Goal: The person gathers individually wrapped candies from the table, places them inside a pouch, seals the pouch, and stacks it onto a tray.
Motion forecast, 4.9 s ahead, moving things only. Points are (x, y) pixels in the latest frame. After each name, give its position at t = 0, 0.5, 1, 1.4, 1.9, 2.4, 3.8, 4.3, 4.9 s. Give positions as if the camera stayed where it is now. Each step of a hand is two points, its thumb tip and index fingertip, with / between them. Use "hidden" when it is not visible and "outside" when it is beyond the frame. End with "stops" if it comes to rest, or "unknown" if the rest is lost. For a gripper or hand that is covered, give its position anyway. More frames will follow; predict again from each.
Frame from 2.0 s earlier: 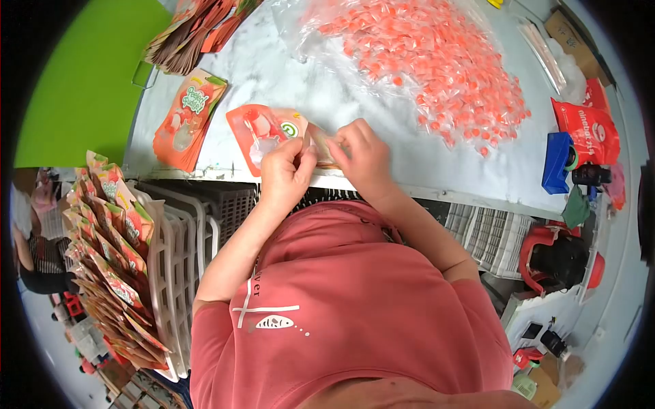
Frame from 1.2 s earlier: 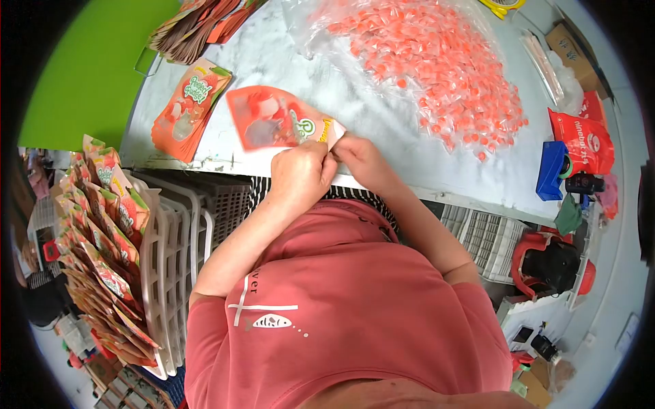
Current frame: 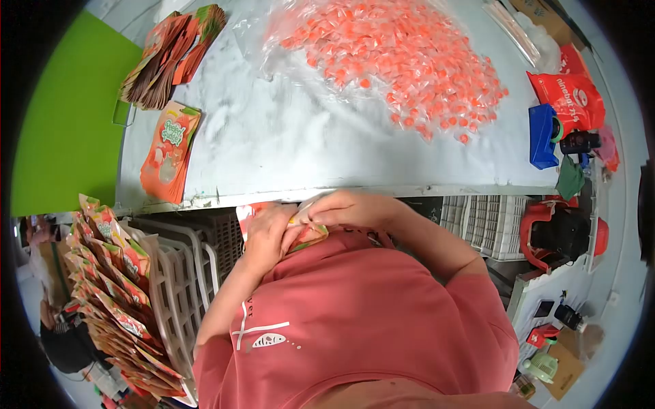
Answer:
orange candy pouch: (285, 225) (253, 230) (197, 256) (231, 259) (257, 240) (270, 243) (266, 244) stops
larger bunch of wrapped candies: hidden hidden hidden hidden hidden (262, 140) (204, 162) stops
left hand: (301, 228)/(296, 208) (237, 225)/(238, 226) (164, 254)/(171, 249) (203, 250)/(208, 246) (238, 229)/(242, 228) (254, 230)/(256, 228) (250, 233)/(251, 230) stops
right hand: (312, 219)/(301, 226) (287, 116)/(278, 105) (252, 162)/(239, 140) (223, 215)/(213, 213) (311, 75)/(313, 60) (270, 139)/(261, 120) (247, 141)/(237, 127) (238, 118)/(223, 113) (234, 128)/(243, 121)

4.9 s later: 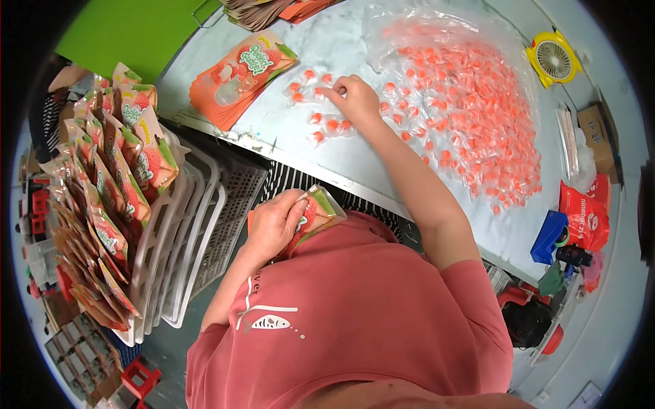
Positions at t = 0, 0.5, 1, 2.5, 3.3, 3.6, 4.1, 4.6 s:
bunch of wrapped candies: hidden hidden hidden (376, 103) (361, 127) stops
left hand: (304, 202)/(304, 197) (311, 201)/(311, 198) (310, 202)/(310, 198) (313, 201)/(313, 197) (309, 201)/(310, 197) (313, 200)/(315, 197) stops
right hand: (326, 94)/(337, 93) (342, 131)/(341, 122) (398, 125)/(400, 116) (361, 119)/(366, 98) (429, 141)/(426, 130) (443, 171)/(441, 162) (429, 173)/(429, 158) (427, 166)/(429, 152)

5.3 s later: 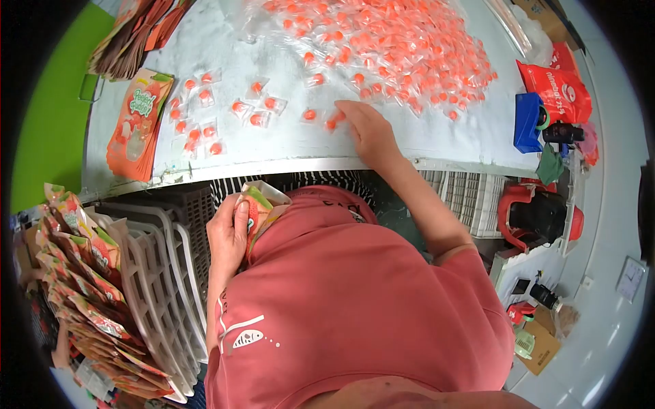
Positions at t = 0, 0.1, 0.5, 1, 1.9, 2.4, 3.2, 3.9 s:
orange candy pouch: (261, 210) (261, 211) (262, 211) (261, 211) (258, 212) (261, 213) (259, 214) (228, 225)
bunch of wrapped candies: (326, 119) (319, 128) (319, 128) (312, 129) (317, 127) (317, 127) (312, 128) (301, 117)
left hand: (243, 202)/(244, 198) (243, 202)/(244, 199) (243, 204)/(246, 200) (243, 205)/(245, 201) (240, 204)/(241, 200) (245, 204)/(245, 200) (244, 206)/(244, 201) (213, 219)/(209, 211)
right hand: (354, 121)/(340, 106) (356, 121)/(345, 105) (333, 145)/(334, 117) (313, 125)/(309, 99) (326, 88)/(320, 73) (341, 115)/(329, 101) (318, 133)/(317, 110) (289, 108)/(298, 118)

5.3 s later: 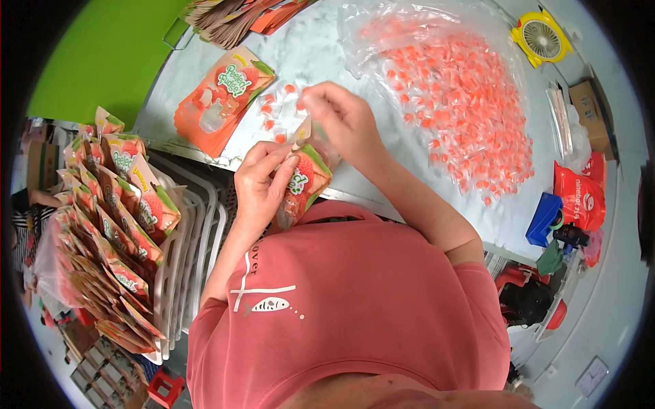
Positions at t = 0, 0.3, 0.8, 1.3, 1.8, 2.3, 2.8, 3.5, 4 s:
orange candy pouch: (302, 178) (301, 180) (260, 176) (291, 165) (294, 161) (262, 150) (233, 165) (236, 163) (279, 146)
bunch of wrapped candies: hidden hidden (345, 135) (322, 108) hidden hidden hidden hidden hidden
larger bunch of wrapped candies: (271, 115) (271, 115) (271, 115) (271, 115) (271, 115) (271, 115) (273, 121) (275, 119) (293, 85)
left hand: (295, 157)/(294, 145) (294, 160)/(293, 148) (236, 182)/(233, 168) (280, 151)/(279, 139) (285, 143)/(284, 132) (239, 153)/(239, 150) (211, 177)/(207, 173) (216, 170)/(213, 164) (262, 133)/(259, 123)
right hand: (305, 106)/(303, 108) (324, 102)/(294, 115) (326, 144)/(324, 130) (330, 77)/(319, 92) (314, 114)/(293, 102) (331, 115)/(331, 88) (271, 151)/(252, 121) (269, 123)/(268, 116) (303, 49)/(294, 53)

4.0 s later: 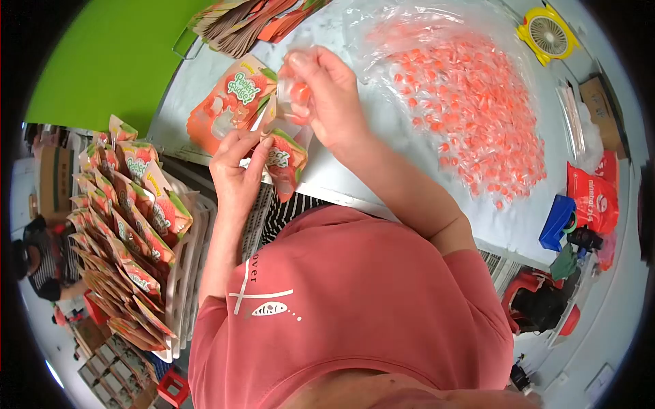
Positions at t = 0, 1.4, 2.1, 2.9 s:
orange candy pouch: (286, 153) (263, 150) (274, 173) (297, 185)
left hand: (269, 141)/(266, 131) (244, 164)/(240, 156) (260, 158)/(256, 148) (269, 163)/(273, 135)
right hand: (302, 59)/(295, 63) (304, 115)/(300, 97) (257, 139)/(252, 131) (313, 210)/(303, 198)

